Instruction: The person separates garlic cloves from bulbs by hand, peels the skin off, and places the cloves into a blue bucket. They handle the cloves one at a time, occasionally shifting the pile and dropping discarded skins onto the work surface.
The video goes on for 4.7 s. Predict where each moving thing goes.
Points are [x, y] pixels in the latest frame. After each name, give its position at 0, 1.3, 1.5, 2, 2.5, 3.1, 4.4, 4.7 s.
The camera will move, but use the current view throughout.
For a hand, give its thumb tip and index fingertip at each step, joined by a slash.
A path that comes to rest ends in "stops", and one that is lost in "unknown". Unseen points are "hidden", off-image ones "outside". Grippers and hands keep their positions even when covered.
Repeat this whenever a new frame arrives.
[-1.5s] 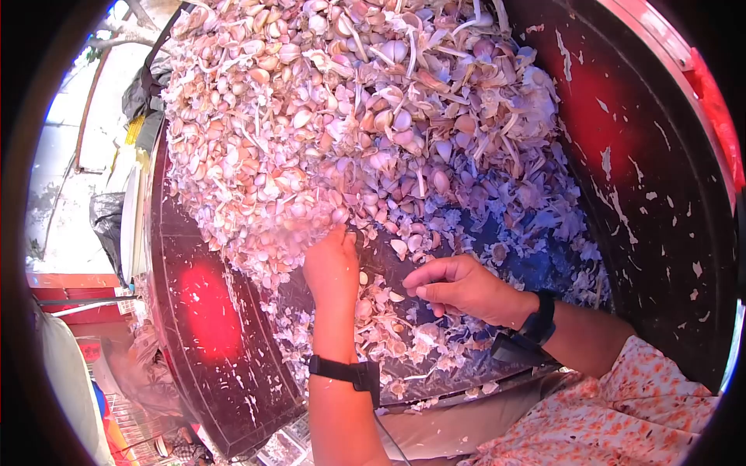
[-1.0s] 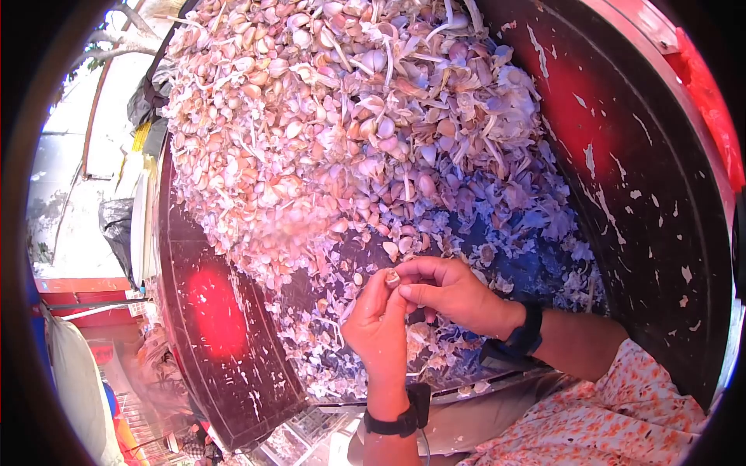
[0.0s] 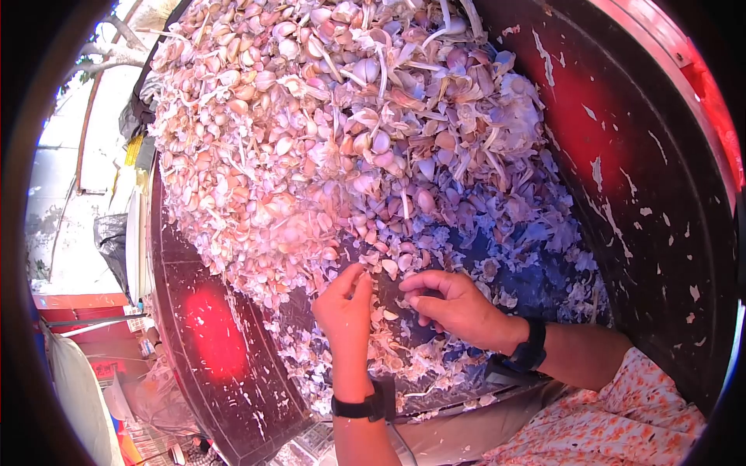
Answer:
pale garlic clove: hidden hidden hidden hidden [388, 390] [398, 375] hidden hidden
left hand: [366, 279]/[359, 266] [391, 423]/[383, 411] [417, 424]/[409, 412] [427, 427]/[424, 417] [390, 402]/[368, 378] [405, 380]/[393, 353] [332, 250]/[329, 236] [357, 275]/[355, 266]
right hand: [412, 305]/[402, 297] outside outside outside [383, 398]/[367, 394] [396, 381]/[392, 396] [412, 312]/[401, 326] [412, 304]/[400, 310]

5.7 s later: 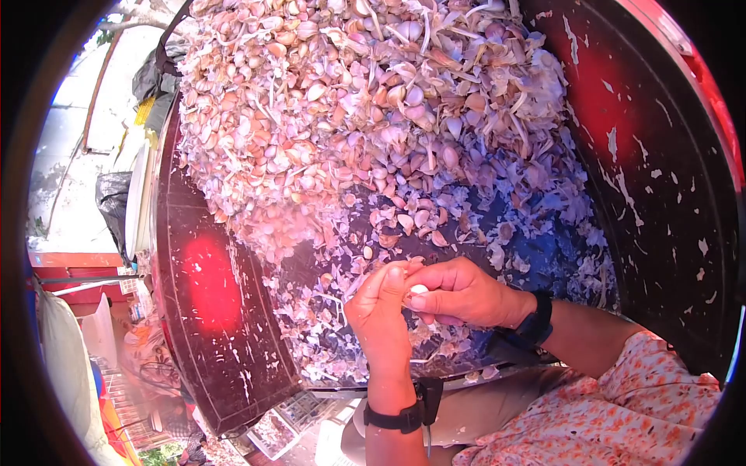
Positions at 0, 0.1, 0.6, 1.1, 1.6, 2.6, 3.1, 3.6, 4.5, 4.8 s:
garlic clove with loose skin: [417, 290] [413, 295] [410, 282] [404, 287] [418, 280] [389, 268] hidden hidden hidden hidden
small pale garlic clove: hidden hidden hidden hidden hidden hidden hidden hidden [412, 277] [426, 296]
left hand: [394, 270]/[403, 261] [373, 265]/[377, 251] [409, 294]/[400, 274] [402, 299]/[395, 282] [415, 297]/[409, 282] [383, 277]/[369, 257] [385, 240]/[385, 228] [406, 244]/[409, 230] [409, 284]/[407, 269] [385, 252]/[382, 241]
right hand: [416, 301]/[395, 299] [416, 298]/[393, 297] [414, 280]/[408, 275] [413, 289]/[410, 287] [410, 283]/[401, 284] [433, 246]/[426, 261] [437, 252]/[424, 256] [423, 330]/[412, 342] [421, 277]/[417, 297] [429, 302]/[403, 309]

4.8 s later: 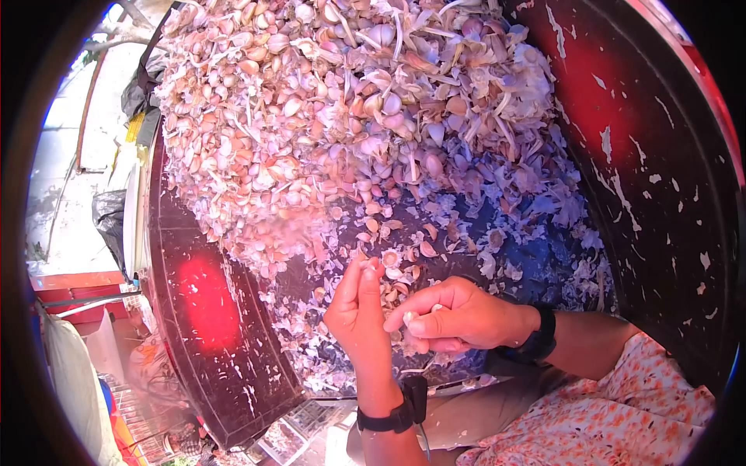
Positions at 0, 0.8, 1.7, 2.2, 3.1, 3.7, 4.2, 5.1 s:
handful of garlic cloves: hidden hidden hidden [466, 279] [436, 266] [431, 274] [429, 280] [437, 270]
pinkish white garlic clove: hidden hidden hidden hidden [355, 294] [356, 311] hidden hidden
left hand: [370, 271]/[367, 258] [421, 267]/[423, 252] [375, 264]/[376, 254] outside [365, 308]/[358, 297] [350, 319]/[345, 299] [327, 242]/[324, 233] [353, 278]/[351, 264]
right hand: [414, 324]/[389, 330] outside outside [463, 249]/[442, 267] [419, 232]/[401, 248] [414, 242]/[397, 256] [409, 248]/[393, 258] [417, 237]/[401, 247]

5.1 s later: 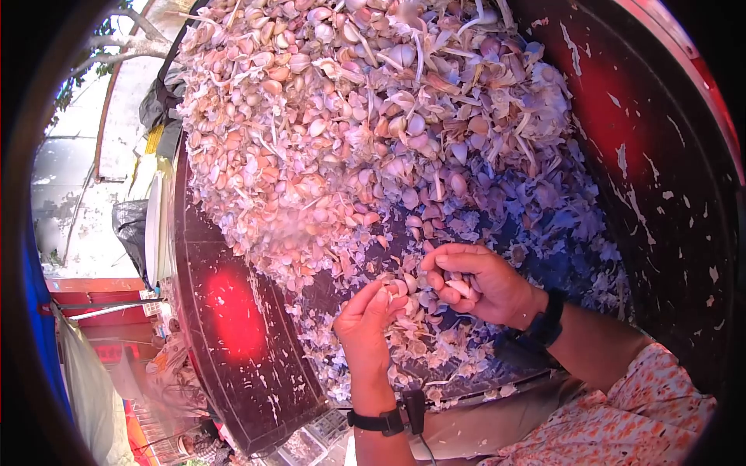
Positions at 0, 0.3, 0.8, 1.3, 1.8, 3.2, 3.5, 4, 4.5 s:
handful of garlic cloves: [462, 287] [456, 290] [463, 279] [460, 283] [454, 290] hidden hidden [466, 344] [461, 289]
pale garlic clove: [388, 291] [384, 309] [388, 286] hidden hidden hidden hidden hidden hidden
left hand: [381, 293]/[378, 280] [383, 314]/[376, 291] [383, 297]/[378, 282] [418, 291]/[414, 280] [397, 290]/[399, 281] [405, 274]/[403, 256] [377, 320]/[376, 296] outside outside
right hand: [443, 255]/[428, 265] [440, 260]/[424, 271] [446, 249]/[431, 257] [444, 255]/[430, 261] [439, 264]/[425, 268] outside outside [446, 326]/[416, 342] [455, 266]/[442, 286]

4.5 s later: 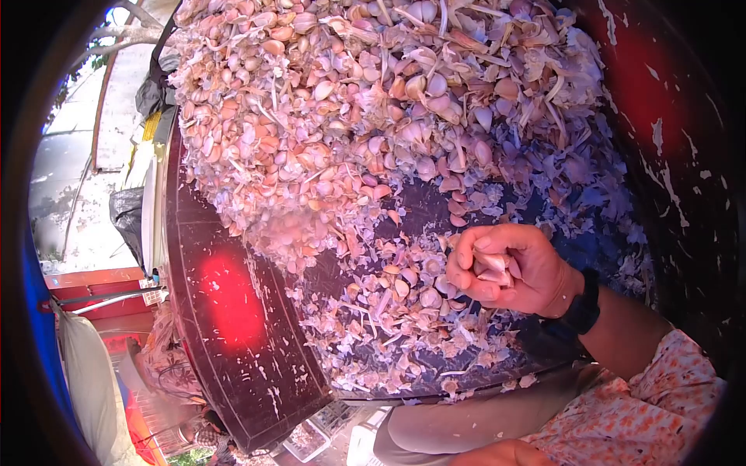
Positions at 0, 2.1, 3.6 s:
handful of garlic cloves: [495, 268] hidden [477, 274]

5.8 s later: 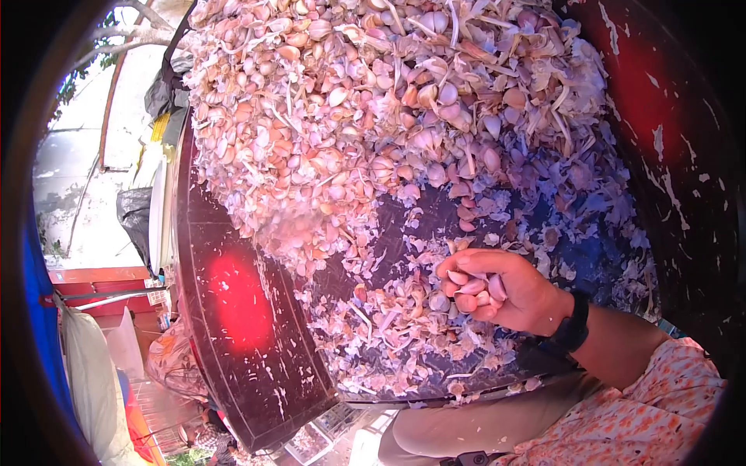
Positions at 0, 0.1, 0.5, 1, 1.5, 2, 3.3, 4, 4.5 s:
handful of garlic cloves: hidden [477, 288] [473, 299] [636, 454] hidden hidden hidden hidden hidden

